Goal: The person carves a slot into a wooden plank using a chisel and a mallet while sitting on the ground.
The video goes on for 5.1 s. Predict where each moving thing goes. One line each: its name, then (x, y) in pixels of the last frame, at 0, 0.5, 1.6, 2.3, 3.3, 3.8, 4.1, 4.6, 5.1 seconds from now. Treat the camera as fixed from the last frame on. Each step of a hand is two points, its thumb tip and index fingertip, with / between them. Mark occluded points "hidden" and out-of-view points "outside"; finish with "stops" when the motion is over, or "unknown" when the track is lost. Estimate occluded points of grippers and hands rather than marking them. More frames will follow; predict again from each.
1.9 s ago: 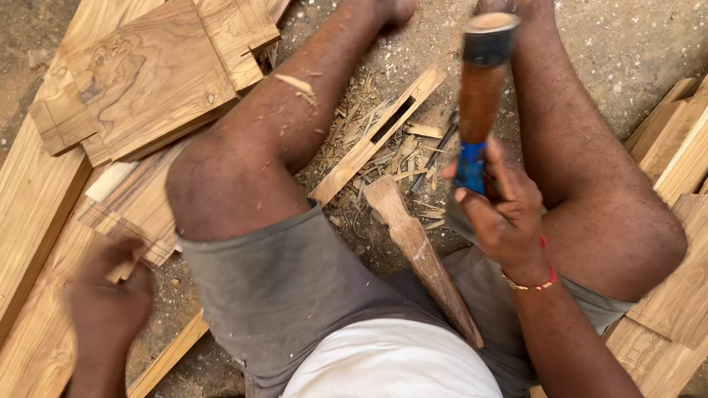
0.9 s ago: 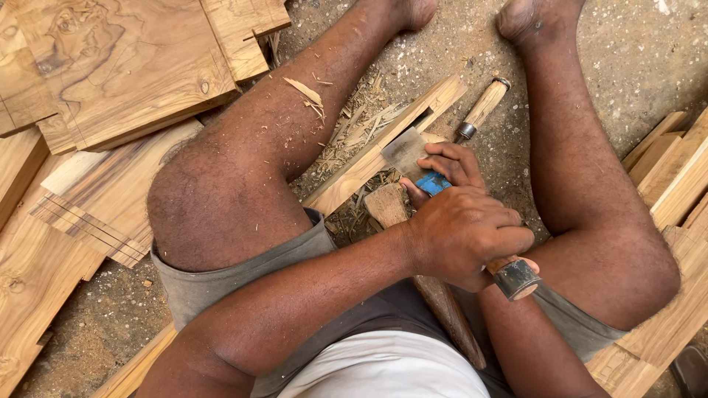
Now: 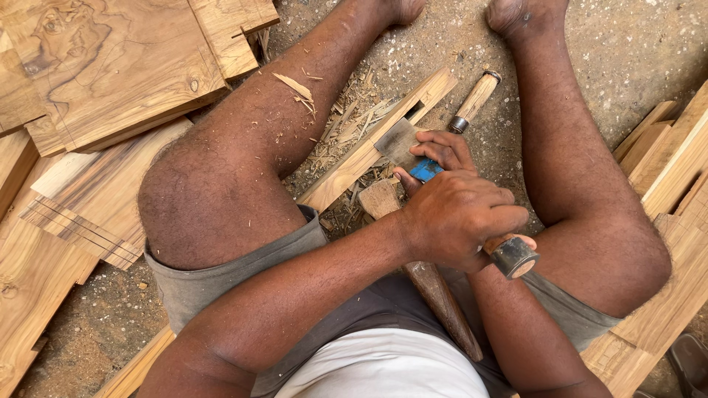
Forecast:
wide chisel with wooden handle and blue band: (454, 193) (454, 182) (448, 175) hidden hidden hidden hidden hidden hidden
left hand: (531, 253)/(502, 230) (502, 230)/(508, 213) (484, 194)/(487, 161) (444, 149)/(444, 119) (457, 102)/(453, 87) (489, 80)/(487, 54) (480, 162)/(487, 111) (472, 155)/(481, 98) (464, 141)/(467, 102)
right hand: (396, 179)/(424, 134) (396, 171)/(418, 137) (465, 194)/(487, 151) (446, 144)/(450, 132) (389, 126)/(402, 91) (457, 154)/(477, 114) (421, 78)/(433, 69) (481, 134)/(478, 108) (372, 126)/(388, 109)

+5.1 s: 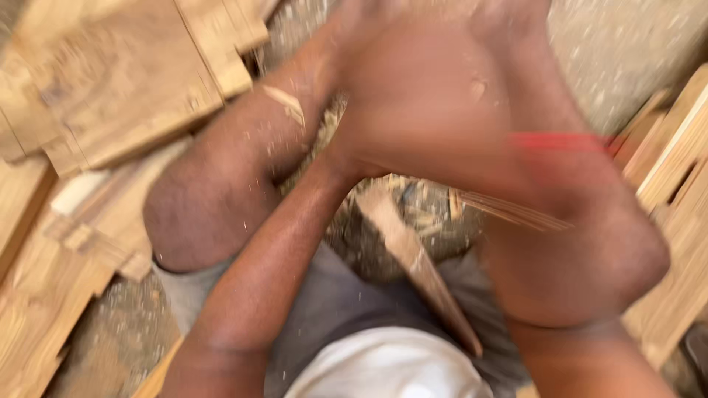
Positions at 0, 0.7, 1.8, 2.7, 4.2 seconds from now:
wide chisel with wooden handle and blue band: hidden hidden (453, 160) (450, 149) (443, 88)
left hand: (430, 137)/(431, 103) (411, 116)/(407, 87) (508, 94)/(490, 64) (526, 182)/(503, 170) (468, 115)/(458, 87)
right hand: (337, 129)/(348, 114) (348, 72)/(349, 63) (403, 153)/(423, 113) (397, 150)/(422, 103) (413, 144)/(428, 86)

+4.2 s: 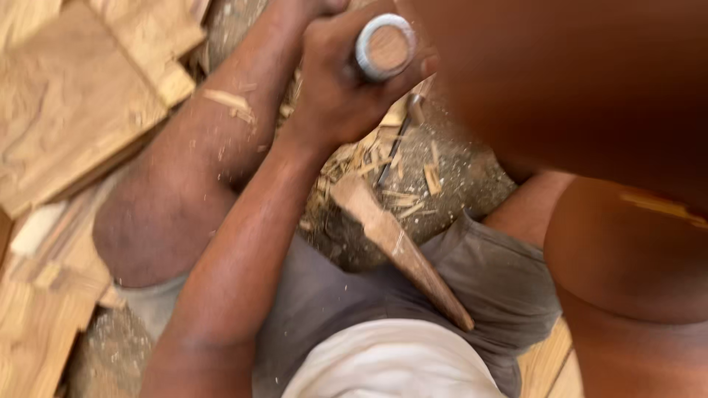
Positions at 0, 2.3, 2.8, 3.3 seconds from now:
wide chisel with wooden handle and blue band: (378, 61) (382, 11) (400, 13) (418, 41)
left hand: (408, 85)/(394, 58) (435, 34)/outside (435, 45)/(428, 22) (441, 47)/(432, 30)

